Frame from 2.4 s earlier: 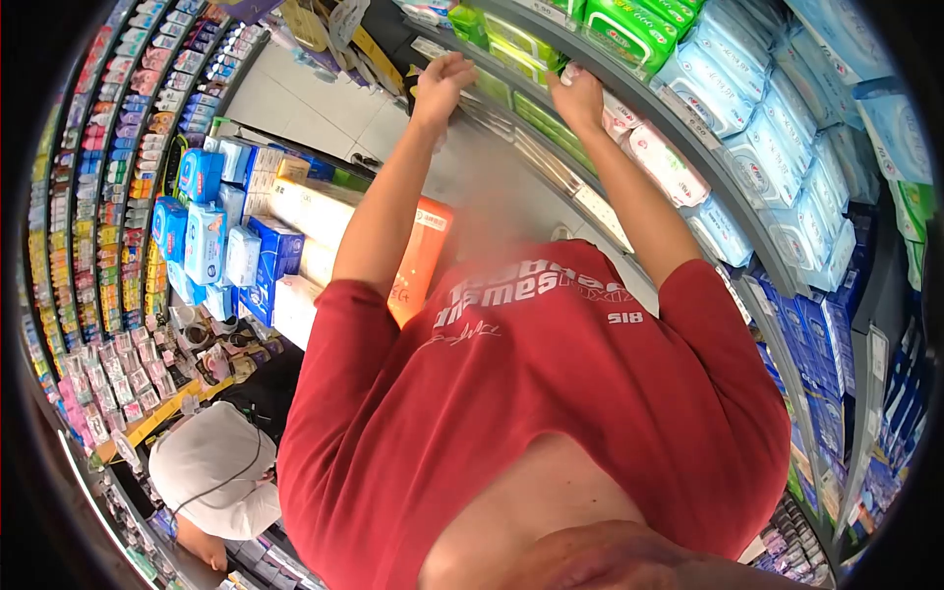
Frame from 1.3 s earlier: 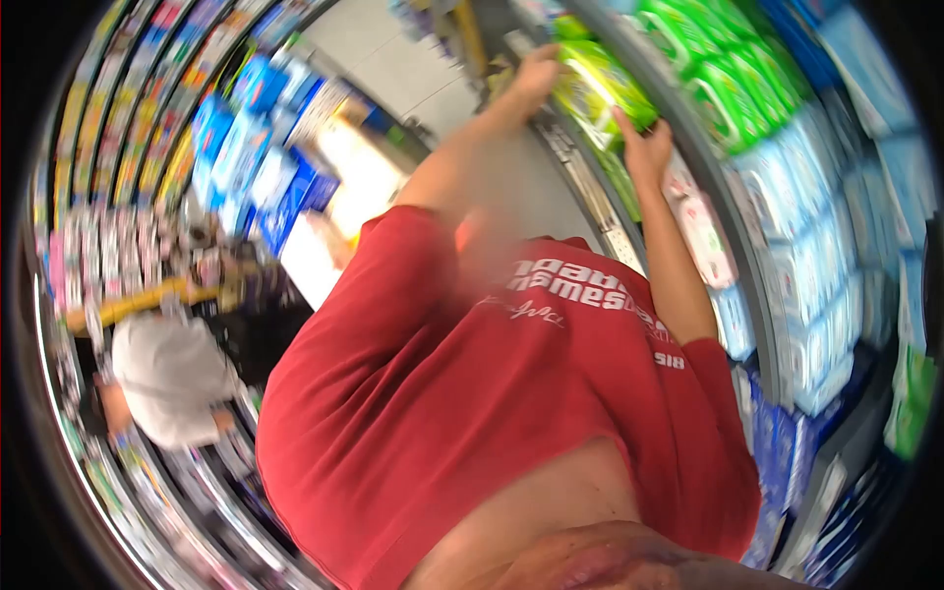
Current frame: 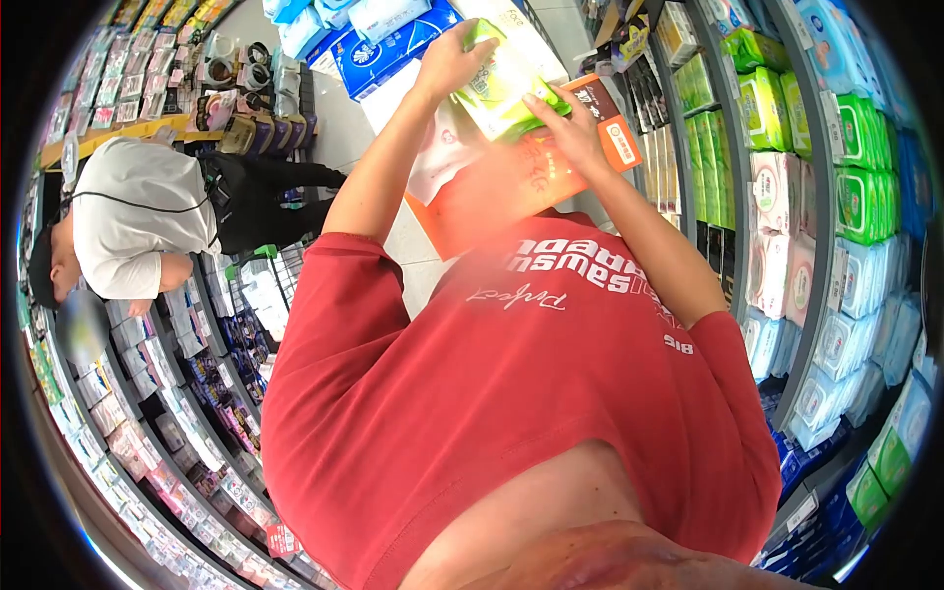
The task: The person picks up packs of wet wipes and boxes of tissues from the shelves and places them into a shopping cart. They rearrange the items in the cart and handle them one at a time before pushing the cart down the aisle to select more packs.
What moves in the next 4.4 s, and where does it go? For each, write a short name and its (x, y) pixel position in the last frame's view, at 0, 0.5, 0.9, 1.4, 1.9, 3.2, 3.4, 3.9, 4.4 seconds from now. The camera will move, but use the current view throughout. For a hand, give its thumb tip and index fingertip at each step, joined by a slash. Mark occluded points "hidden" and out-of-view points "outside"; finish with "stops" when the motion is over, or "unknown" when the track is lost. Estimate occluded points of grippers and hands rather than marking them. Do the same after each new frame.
white and pink wet wipes pack: (767, 273) (767, 273) (767, 273) (767, 273) (764, 279) (760, 258) (746, 224) (532, 56) (432, 71)
left hand: (498, 44)/(474, 24) (501, 45)/(493, 21) (533, 46)/(521, 25) (726, 167)/(736, 152) (799, 262)/(807, 254) (781, 258)/(783, 212) (760, 222)/(749, 165) (501, 48)/(449, 40) (379, 83)/(384, 92)
right hand: (529, 100)/(536, 95) (529, 104)/(539, 103) (561, 147)/(566, 128) (710, 225)/(713, 220) (795, 310)/(799, 314) (766, 286)/(760, 287) (755, 251)/(744, 245) (578, 64)/(584, 74) (446, 50)/(493, 44)

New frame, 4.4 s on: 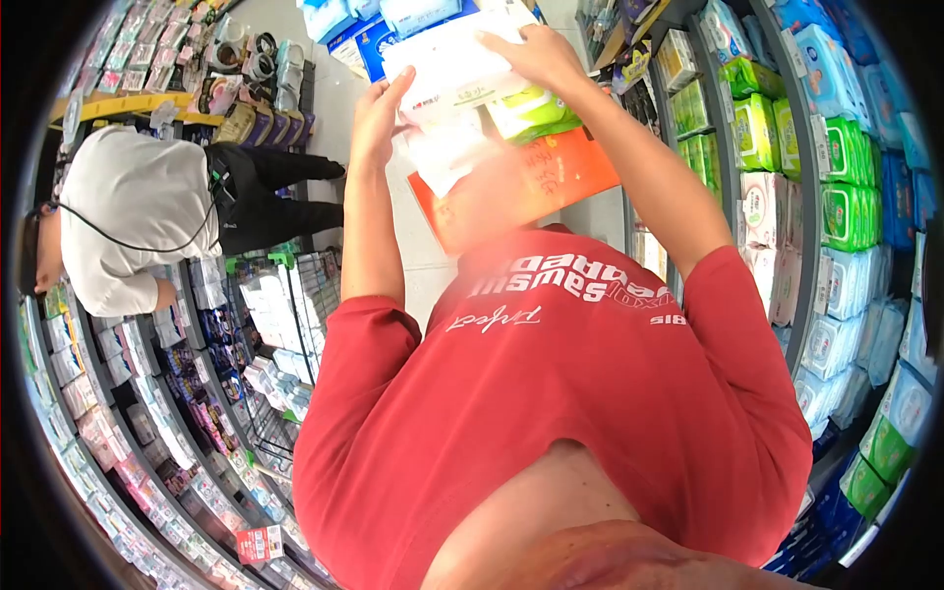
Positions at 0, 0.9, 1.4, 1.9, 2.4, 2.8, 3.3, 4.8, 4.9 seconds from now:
lime green wet wipes pack: (755, 133) (755, 133) (755, 133) (754, 148) (759, 147) (767, 136) (699, 143) (519, 180) (519, 180)
left hand: (410, 69)/(408, 81) (653, 69)/(644, 39) (756, 163)/(754, 135) (766, 120)/(774, 104) (793, 123)/(793, 116) (776, 117)/(765, 93) (687, 146)/(660, 120) (470, 176)/(418, 166) (476, 172)/(426, 156)
right hand: (479, 47)/(518, 49) (640, 123)/(641, 120) (749, 185)/(755, 190) unknown

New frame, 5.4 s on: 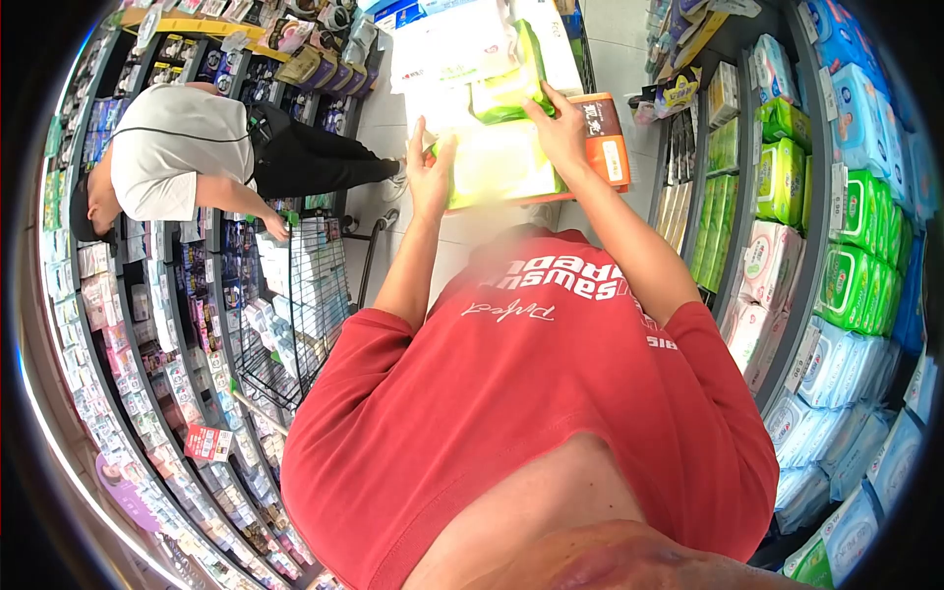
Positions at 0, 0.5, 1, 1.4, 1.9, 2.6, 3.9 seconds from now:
left hand: (455, 143)/(425, 123) (453, 141)/(424, 122) (448, 114)/(433, 106) (465, 84)/(469, 115) (525, 78)/(519, 116) (627, 121)/(590, 142) (258, 384)/(362, 257)
right hand: (523, 104)/(546, 84) (540, 100)/(553, 88) (569, 128)/(575, 123) (626, 131)/(618, 140) (653, 142)/(647, 150) (676, 168)/(667, 175) (673, 236)/(671, 244)

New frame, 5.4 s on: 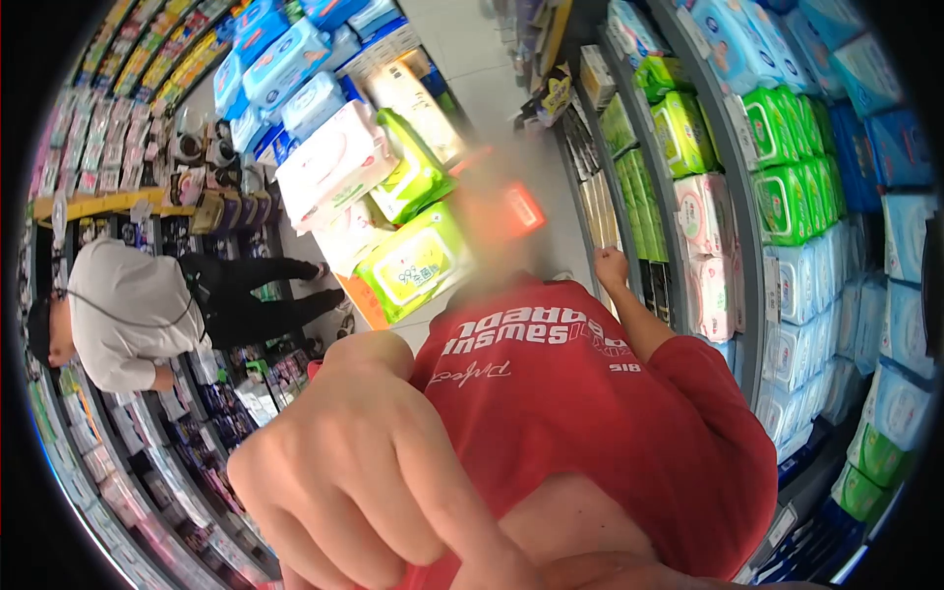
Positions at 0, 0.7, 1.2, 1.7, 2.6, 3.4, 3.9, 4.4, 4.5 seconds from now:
left hand: outside/(333, 509) (309, 284)/(315, 291) (343, 276)/(346, 268) (337, 296)/(344, 291) (290, 307)/(296, 304) (235, 263)/(239, 258) (200, 196)/(203, 192) (205, 140)/(207, 142) (213, 130)/(214, 132)
right hand: (599, 250)/(601, 257) (530, 253)/(536, 256) (529, 303)/(530, 308) (495, 382)/(492, 386) (428, 337)/(433, 338) (250, 178)/(254, 176) (192, 121)/(196, 119) (241, 44)/(245, 45) (255, 29)/(260, 31)

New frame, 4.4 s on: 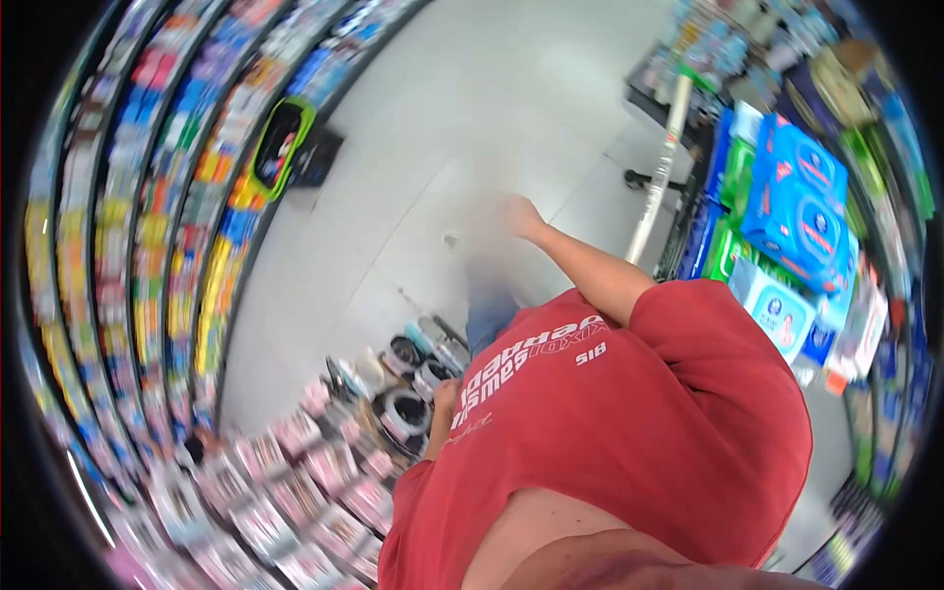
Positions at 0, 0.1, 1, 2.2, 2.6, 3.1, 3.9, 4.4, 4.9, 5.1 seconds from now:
shopping cart with green-tipped handle: (752, 243) (752, 243) (747, 268) (799, 277) (823, 307) (850, 343) (866, 364) (895, 352) stops
bright blue wet wipes pack: (798, 224) (798, 224) (798, 224) (798, 224) (798, 224) (798, 224) (798, 224) (798, 224) (877, 386) (882, 385)
left hand: (455, 378)/(459, 378) (432, 353)/(432, 353) (630, 66)/(628, 69) (791, 109)/(788, 110) (831, 146)/(827, 146) (854, 197)/(851, 194) (881, 251)/(876, 250) (899, 260)/(896, 253) (906, 360)/(889, 359) (908, 362)/(888, 365)
right hand: (495, 216)/(497, 214) (520, 183)/(523, 183) (638, 217)/(653, 225) (728, 229)/(730, 241) (773, 258)/(774, 271) (806, 299)/(807, 311) (834, 335)/(826, 348) (884, 332)/(875, 339) (909, 392)/(897, 410) (911, 389)/(899, 407)

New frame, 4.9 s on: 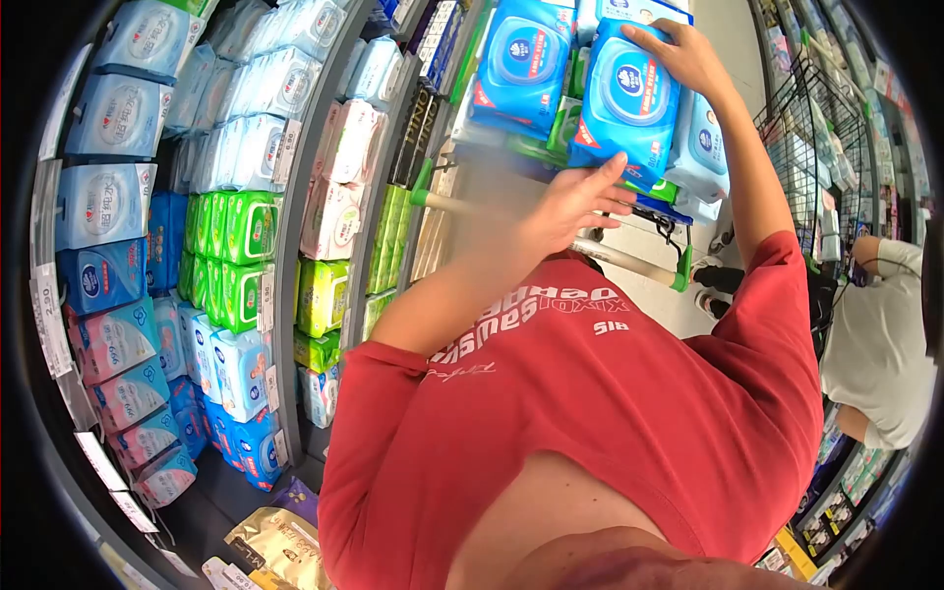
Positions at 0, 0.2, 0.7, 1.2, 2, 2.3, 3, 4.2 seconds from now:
bright blue wet wipes pack: (627, 100) (634, 101) (668, 99) (319, 207) (202, 428) (204, 432) (205, 446) (210, 461)
bright blue wet wipes pack: (522, 65) (522, 65) (522, 65) (522, 65) (522, 65) (522, 65) (522, 65) (534, 113)
left hand: (623, 161)/(625, 192) (619, 141)/(629, 173) (573, 250)/(576, 252) (275, 429)/(274, 410) (208, 477)/(214, 479) (212, 467)/(209, 471) (212, 468)/(211, 479) (523, 160)/(528, 165)
right hand: (628, 33)/(651, 30) (622, 31)/(645, 29) (617, 44)/(630, 43) (223, 308)/(233, 263) (208, 439)/(194, 416) (206, 431)/(186, 408) (212, 422)/(202, 405) (548, 49)/(561, 27)

